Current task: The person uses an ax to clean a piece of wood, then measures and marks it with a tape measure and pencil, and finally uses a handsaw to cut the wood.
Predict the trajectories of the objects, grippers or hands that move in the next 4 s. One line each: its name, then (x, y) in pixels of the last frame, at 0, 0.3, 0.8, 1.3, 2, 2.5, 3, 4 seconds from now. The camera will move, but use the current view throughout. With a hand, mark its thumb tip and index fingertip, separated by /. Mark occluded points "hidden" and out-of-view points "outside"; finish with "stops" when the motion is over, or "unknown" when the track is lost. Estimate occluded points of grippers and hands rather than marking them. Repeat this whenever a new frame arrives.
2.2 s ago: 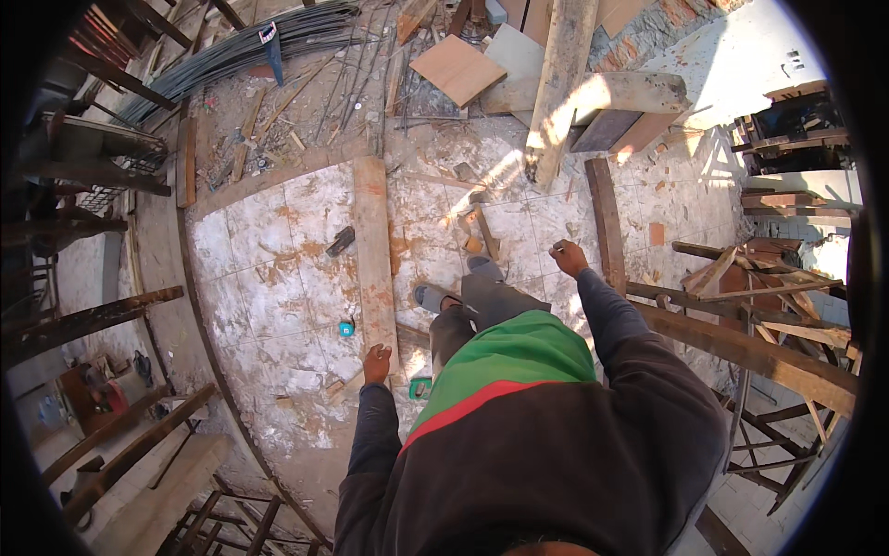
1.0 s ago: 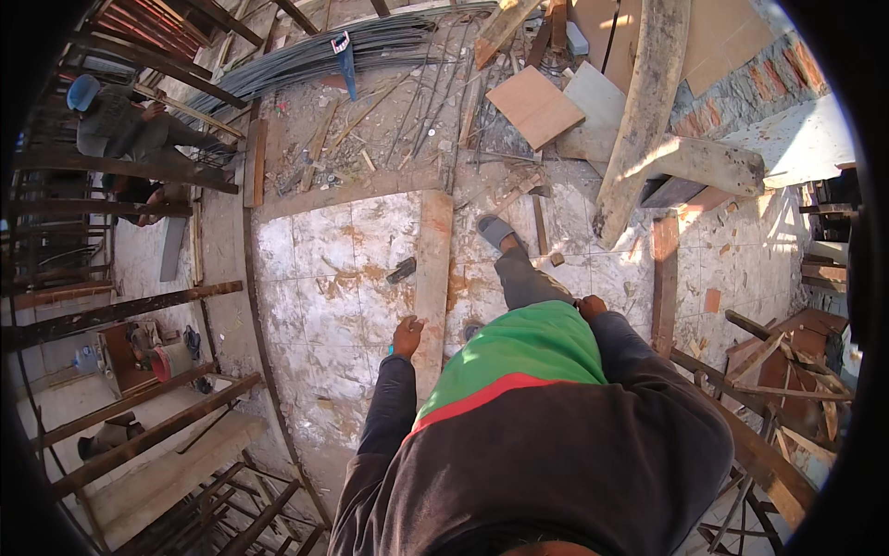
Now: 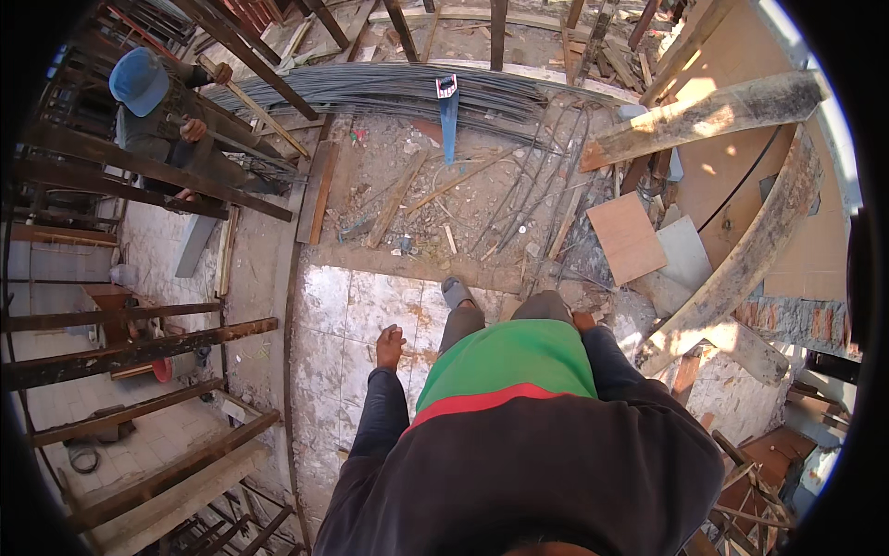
handsaw with stars-and-stripes handle: (449, 115) (449, 115) (449, 115) (449, 115) (426, 138) (451, 109) (429, 123) (586, 341)
left hand: (409, 327)/(405, 324) (332, 277)/(333, 277) (378, 287)/(378, 290) (442, 146)/(437, 146) (421, 115)/(409, 115) (442, 96)/(433, 96) (411, 93)/(400, 94) (616, 331)/(623, 319)
right hand: (575, 321)/(578, 316) (531, 254)/(535, 254) (493, 202)/(499, 201) (483, 199)/(500, 186) (485, 168)/(497, 163) (474, 187)/(486, 180) (479, 226)/(496, 222) (531, 430)/(535, 436)

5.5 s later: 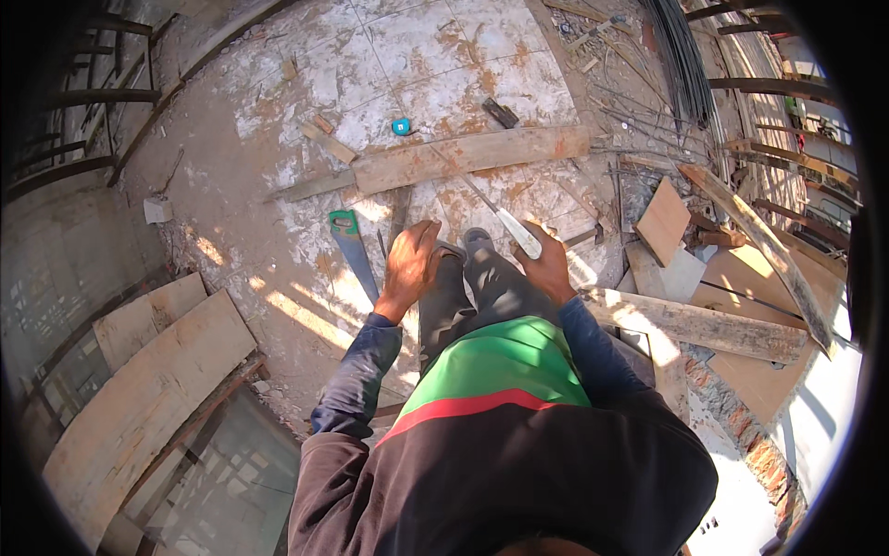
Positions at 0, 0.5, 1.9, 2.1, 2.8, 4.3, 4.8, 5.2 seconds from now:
handsaw with stars-and-stripes handle: (503, 217) (505, 189) (570, 217) (559, 205) (581, 179) (553, 185) (559, 184) (578, 199)
wide plank with orange stains: (469, 153) (463, 154) (471, 127) (465, 136) (439, 154) (409, 150) (446, 163) (459, 158)
left hand: (442, 252)/(439, 223) (419, 200)/(410, 180) (451, 163)/(443, 129) (455, 162)/(441, 141) (419, 176)/(396, 179) (405, 173)/(393, 181) (471, 159)/(452, 160) (503, 159)/(483, 155)
right hand: (514, 249)/(521, 222) (516, 222)/(523, 210) (564, 259)/(576, 252) (558, 245)/(567, 238) (578, 226)/(579, 223) (565, 234)/(568, 226) (569, 235)/(572, 225) (579, 249)/(586, 240)

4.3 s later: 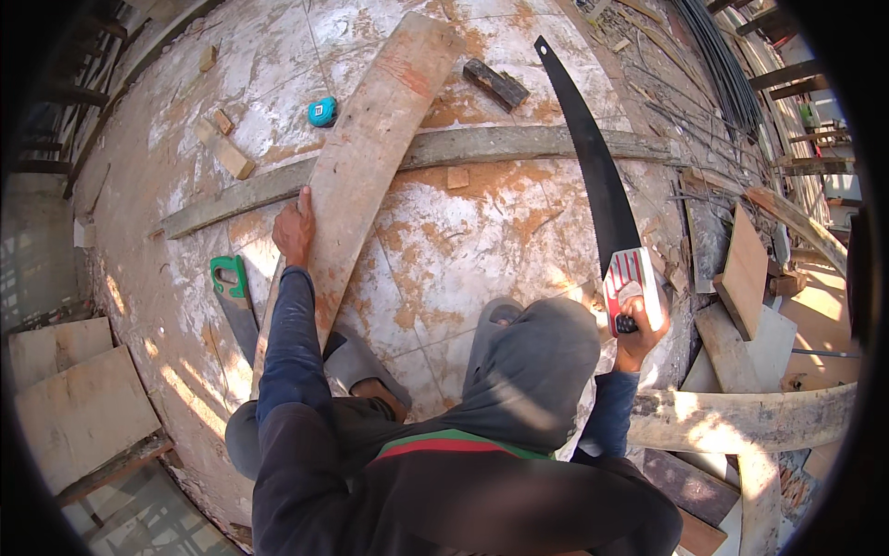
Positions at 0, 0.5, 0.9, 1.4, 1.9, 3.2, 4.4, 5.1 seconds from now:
handsaw with stars-and-stripes handle: (606, 195) (618, 188) (650, 227) (635, 194) (541, 149) (295, 120) (343, 37) (337, 39)
wide plank with orange stains: (354, 174) (418, 194) (460, 185) (410, 195) (288, 212) (288, 209) (286, 251) (289, 238)
left hand: (308, 189)/(299, 210) (428, 151)/(394, 161) (496, 153)/(457, 151) (382, 165)/(359, 181) (252, 248)/(259, 270) (302, 199)/(271, 203) (286, 208)/(256, 223) (255, 188)/(245, 210)
right hand: (639, 302)/(638, 284) (648, 304)/(648, 281) (657, 331)/(666, 311) (659, 299)/(662, 276) (611, 238)/(611, 209) (360, 124)/(362, 76) (427, 11)/outside (442, 18)/outside

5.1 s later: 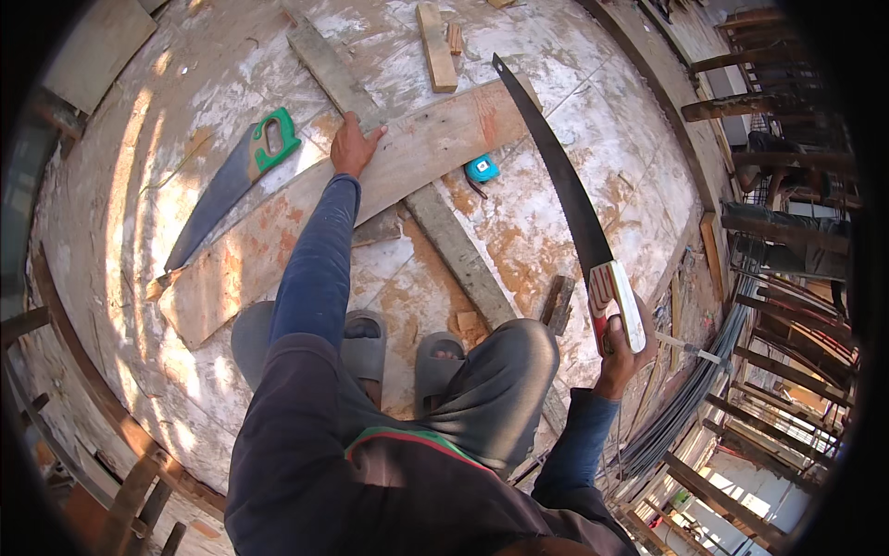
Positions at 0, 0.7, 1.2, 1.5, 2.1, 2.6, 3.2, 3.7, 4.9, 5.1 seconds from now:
handsaw with stars-and-stripes handle: (579, 211) (466, 178) (460, 165) (460, 167) (465, 219) (475, 228) (463, 214) (462, 201) (457, 208) (484, 208)
wide plank with orange stains: (347, 188) (341, 188) (355, 187) (363, 191) (354, 192) (363, 188) (362, 192) (363, 187) (362, 184) (367, 179)
left hand: (385, 129)/(356, 124) (387, 144)/(354, 130) (391, 143)/(361, 131) (391, 143)/(361, 133) (378, 144)/(347, 133) (380, 142)/(347, 131) (383, 143)/(349, 130) (382, 143)/(349, 131) (376, 145)/(345, 135) (380, 137)/(349, 126)
right hand: (616, 321)/(632, 293) (510, 244)/(521, 219) (512, 227)/(513, 198) (509, 231)/(502, 198) (521, 293)/(514, 268) (532, 311)/(523, 286) (516, 287)/(509, 264) (513, 266)/(504, 245) (506, 276)/(500, 254) (545, 283)/(529, 268)

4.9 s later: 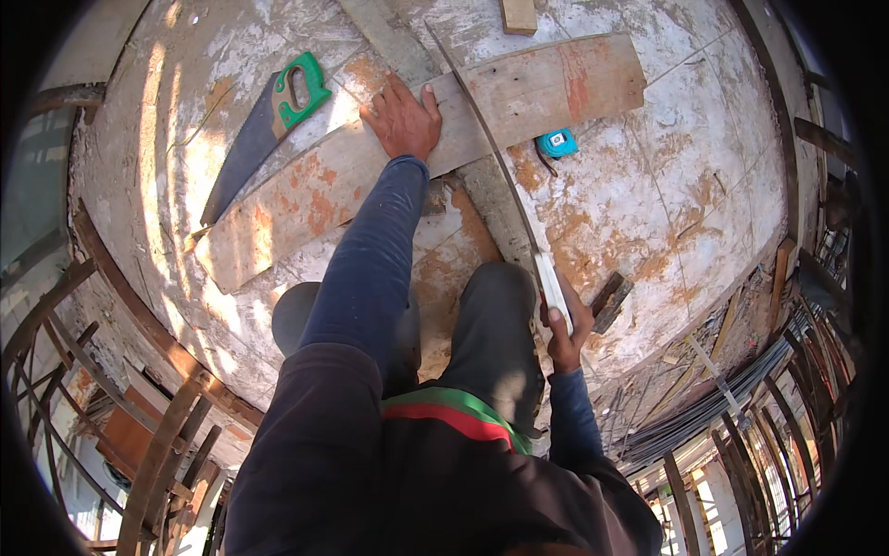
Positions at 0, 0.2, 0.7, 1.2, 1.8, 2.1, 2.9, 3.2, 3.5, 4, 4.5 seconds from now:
handsaw with stars-and-stripes handle: (517, 197) (551, 203) (540, 210) (497, 119) (525, 193) (480, 93) (501, 115) (518, 173) (490, 105) (489, 103) (487, 90)
wide plank with orange stains: (410, 139) (416, 134) (410, 119) (410, 124) (405, 130) (412, 124) (412, 114) (404, 120) (412, 113) stops
left hand: (429, 93)/(390, 78) (434, 84)/(395, 68) (428, 70)/(388, 58) (429, 75)/(392, 61) (420, 77)/(382, 64) (432, 72)/(393, 59) (432, 73)/(394, 58) (422, 76)/(384, 65) (429, 72)/(392, 59) (431, 70)/(392, 56) (433, 81)/(395, 66)
right hand: (552, 301)/(556, 263) (590, 324)/(583, 287) (576, 325)/(578, 286) (551, 234)/(550, 199) (574, 293)/(571, 255) (534, 197)/(531, 168) (546, 207)/(542, 178) (564, 274)/(561, 243) (542, 209)/(541, 180) (540, 205)/(539, 177) (536, 196)/(534, 170)

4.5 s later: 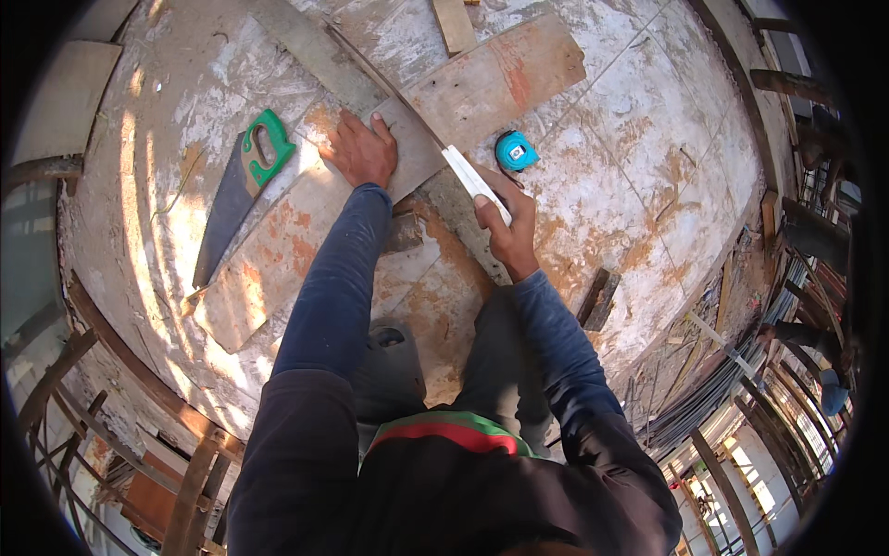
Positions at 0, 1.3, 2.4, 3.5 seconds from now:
handsaw with stars-and-stripes handle: (425, 126) (493, 202) (431, 134) (494, 224)
right hand: (491, 215)/(486, 191) (573, 300)/(566, 270) (496, 219)/(493, 191) (571, 308)/(563, 281)

